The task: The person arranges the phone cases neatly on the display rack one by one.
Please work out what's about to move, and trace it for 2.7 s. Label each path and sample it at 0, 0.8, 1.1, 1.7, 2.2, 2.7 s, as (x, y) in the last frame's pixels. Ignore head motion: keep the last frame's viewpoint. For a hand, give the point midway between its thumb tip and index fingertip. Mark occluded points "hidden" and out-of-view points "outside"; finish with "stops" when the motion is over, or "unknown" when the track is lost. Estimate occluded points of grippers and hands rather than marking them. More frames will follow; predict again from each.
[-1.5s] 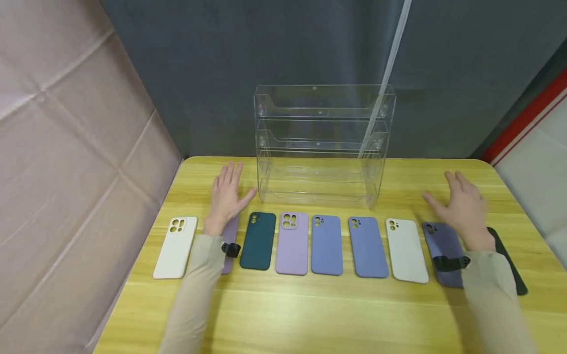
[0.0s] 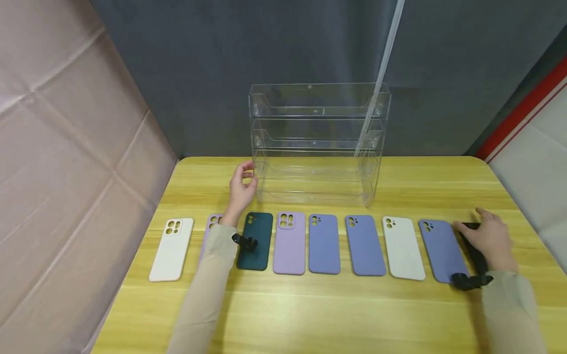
black phone case: (484, 259) (483, 257) (483, 257) (484, 256) (477, 237) (463, 214)
right hand: (471, 216) (473, 224) (477, 224) (477, 225) (476, 207) (467, 180)

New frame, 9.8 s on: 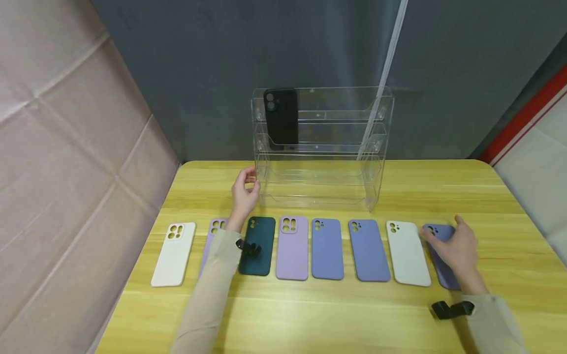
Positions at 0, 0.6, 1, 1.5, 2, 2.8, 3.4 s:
periwinkle blue phone case: (445, 257) (445, 257) (445, 257) (445, 256) (440, 246) (430, 216) (409, 186)
right hand: (446, 224) (442, 228) (441, 230) (440, 231) (438, 221) (429, 190) (408, 158)

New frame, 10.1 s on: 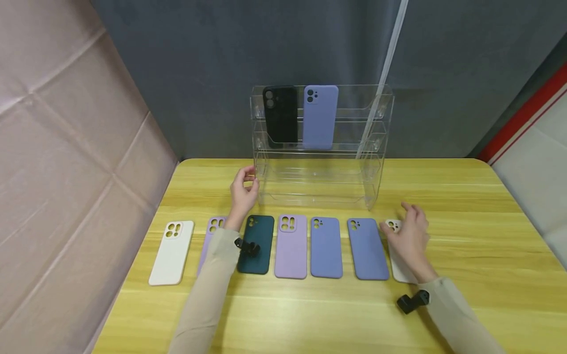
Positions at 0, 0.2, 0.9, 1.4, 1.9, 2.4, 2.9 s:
white phone case with small camera cutout: (405, 252) (405, 252) (406, 252) (407, 245) (407, 225) (400, 195) (378, 168)
right hand: (396, 214) (398, 218) (396, 226) (399, 221) (401, 201) (396, 169) (376, 140)

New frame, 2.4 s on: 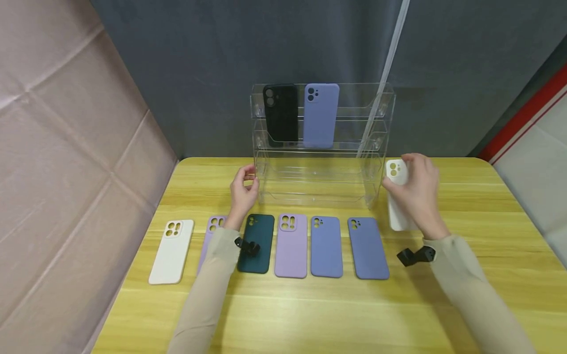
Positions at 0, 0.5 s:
white phone case with small camera cutout: (401, 195) (379, 167)
right hand: (397, 168) (377, 139)

